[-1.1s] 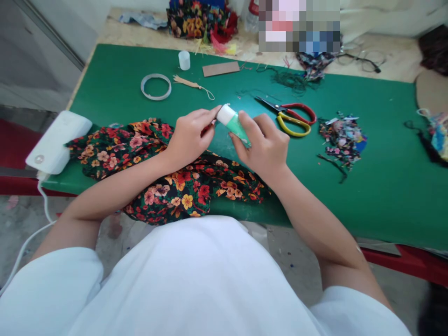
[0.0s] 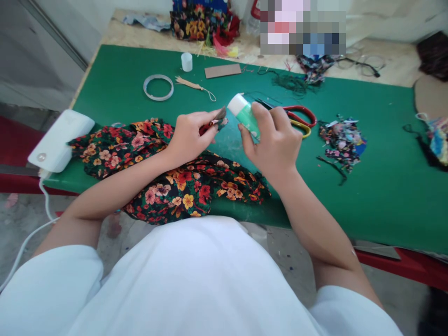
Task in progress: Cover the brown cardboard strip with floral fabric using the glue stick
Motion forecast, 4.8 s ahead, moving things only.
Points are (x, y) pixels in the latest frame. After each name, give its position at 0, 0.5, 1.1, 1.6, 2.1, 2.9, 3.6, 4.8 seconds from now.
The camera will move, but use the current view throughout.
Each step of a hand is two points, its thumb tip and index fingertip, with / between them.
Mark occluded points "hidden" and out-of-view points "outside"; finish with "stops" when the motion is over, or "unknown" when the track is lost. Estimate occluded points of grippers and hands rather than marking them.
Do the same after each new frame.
green and white glue stick: (246, 115) (235, 123) (247, 116) (257, 119) (260, 119) (258, 122) (254, 125) (260, 122)
cardboard strip with floral fabric backing: (216, 121) (211, 125) (215, 111) (220, 124) (225, 131) (223, 136) stops
left hand: (220, 123)/(228, 119) (219, 122)/(227, 117) (220, 113)/(227, 108) (220, 128)/(224, 130) (234, 129)/(219, 141) (231, 133)/(222, 138) (237, 133)/(219, 140) (239, 132)/(219, 142)
right hand: (240, 126)/(244, 105) (232, 131)/(235, 112) (239, 121)/(248, 109) (227, 127)/(239, 114) (225, 131)/(244, 122) (222, 135)/(240, 127) (219, 138)/(241, 131) (223, 136)/(245, 128)

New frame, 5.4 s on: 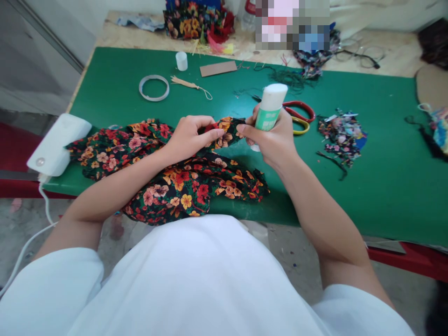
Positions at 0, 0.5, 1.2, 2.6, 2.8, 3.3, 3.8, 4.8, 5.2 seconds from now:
green and white glue stick: (267, 114) (266, 114) (266, 116) (268, 118) (256, 128) (243, 135) (246, 131) (258, 120) (256, 122)
cardboard strip with floral fabric backing: (224, 132) (226, 132) (228, 137) (228, 134) (224, 139) (220, 144) (221, 136) (230, 127) (228, 128)
left hand: (231, 130)/(211, 140) (230, 130)/(211, 140) (228, 136)/(213, 144) (224, 125)/(208, 130) (222, 127)/(210, 131) (217, 134)/(207, 136) (224, 126)/(213, 130) (236, 139)/(219, 140) (234, 137)/(221, 138)
right hand: (229, 125)/(249, 120) (232, 121)/(254, 117) (230, 124)/(250, 120) (233, 134)/(251, 128) (230, 148)/(246, 137) (220, 153)/(235, 144) (221, 150)/(238, 138) (227, 128)/(240, 123) (226, 129)/(238, 124)

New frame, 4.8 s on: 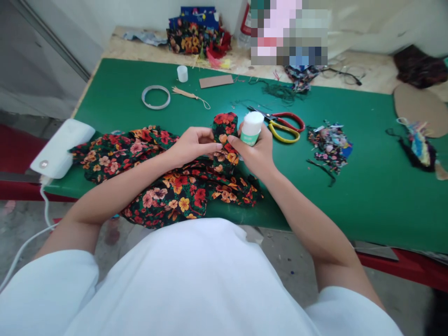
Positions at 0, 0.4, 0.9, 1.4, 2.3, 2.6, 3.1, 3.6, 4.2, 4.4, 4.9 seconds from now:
green and white glue stick: (251, 131) (250, 132) (246, 133) (250, 133) (262, 131) (245, 151) (232, 168) (239, 133) (235, 136) stops
cardboard strip with floral fabric backing: (225, 136) (223, 137) (221, 138) (223, 139) (222, 144) (220, 145) (219, 135) (212, 127) (217, 130) (216, 129) (217, 125)
left hand: (231, 147)/(215, 147) (229, 146)/(217, 146) (228, 142)/(214, 146) (228, 146)/(224, 145) (229, 146)/(222, 149) (224, 144)/(220, 144) (226, 129)/(223, 141) (216, 132)/(224, 119) (210, 136)/(227, 126) (210, 135)/(226, 124) (210, 133)/(223, 119)
right hand: (223, 137)/(235, 132) (222, 138)/(233, 133) (220, 139)/(234, 139) (222, 136)/(238, 137) (234, 130)/(244, 129) (229, 143)/(229, 142) (215, 158)/(221, 155) (226, 140)/(231, 131) (222, 144)/(224, 129) stops

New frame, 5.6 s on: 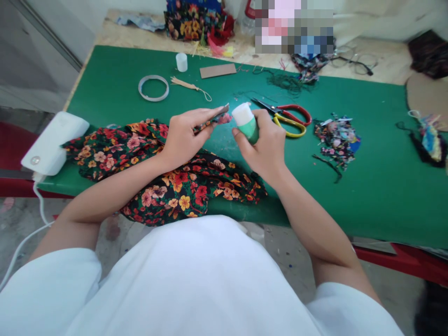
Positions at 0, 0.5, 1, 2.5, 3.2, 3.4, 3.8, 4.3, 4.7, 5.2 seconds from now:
green and white glue stick: (246, 122) (252, 118) hidden (259, 126) (262, 125) (273, 127) (258, 140) (260, 126) stops
cardboard strip with floral fabric backing: (215, 119) (220, 118) (224, 121) (226, 123) (228, 130) (228, 130) (224, 130) (224, 130) (227, 134) (226, 134)
left hand: (217, 124)/(228, 111) (219, 123)/(227, 112) (224, 126)/(225, 122) (223, 135)/(229, 99) (222, 140)/(238, 113) (222, 144)/(238, 115) (225, 141)/(232, 114) (225, 141)/(232, 115) (226, 150)/(237, 118) (225, 155)/(231, 123)

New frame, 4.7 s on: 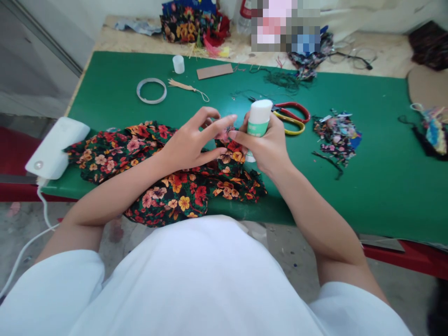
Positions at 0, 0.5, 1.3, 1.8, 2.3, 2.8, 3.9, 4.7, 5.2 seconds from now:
green and white glue stick: (258, 122) (257, 122) (264, 119) (258, 123) (259, 125) (253, 130) (263, 129) (269, 133) (270, 126)
left hand: (224, 150)/(234, 118) (223, 155)/(228, 123) (222, 146)/(224, 117) (221, 136)/(217, 115) (221, 130)/(216, 124) (227, 135)/(217, 133) (231, 138)/(223, 139) (229, 134)/(221, 140) (236, 146)/(214, 148)
right hand: (224, 132)/(241, 123) (225, 130)/(242, 123) (226, 128)/(247, 122) (227, 128)/(239, 123) (226, 130)/(239, 124) (221, 137)/(238, 129) (219, 139)/(242, 130) (227, 136)/(244, 129) (228, 132)/(245, 121)

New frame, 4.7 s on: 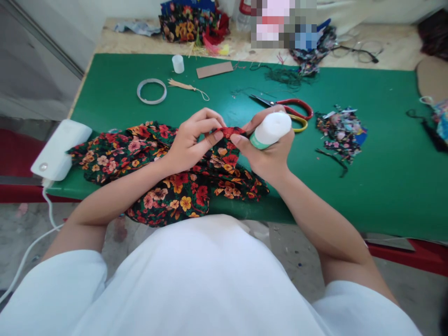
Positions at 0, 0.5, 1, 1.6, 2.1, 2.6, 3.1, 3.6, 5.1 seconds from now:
green and white glue stick: (270, 131) (271, 124) (268, 126) (278, 129) (241, 166) (260, 131) (259, 134) (258, 137) hidden
cardboard strip with floral fabric backing: (228, 138) (231, 129) (231, 136) (237, 130) (222, 121) (228, 104) (232, 104) (236, 105) (231, 112)
left hand: (228, 133)/(221, 139) (237, 145)/(215, 147) (238, 150)/(208, 149) (232, 143)/(212, 138) (232, 127)/(216, 149) (225, 132)/(208, 147) (230, 134)/(212, 152) (234, 144)/(218, 154) (224, 132)/(214, 146)
right hand: (227, 135)/(244, 128) (228, 130)/(246, 120) (229, 130)/(240, 118) (234, 128)/(249, 117) (221, 155)/(219, 148) (226, 138)/(237, 134) (226, 139)/(238, 135) (224, 144)/(240, 138) unknown

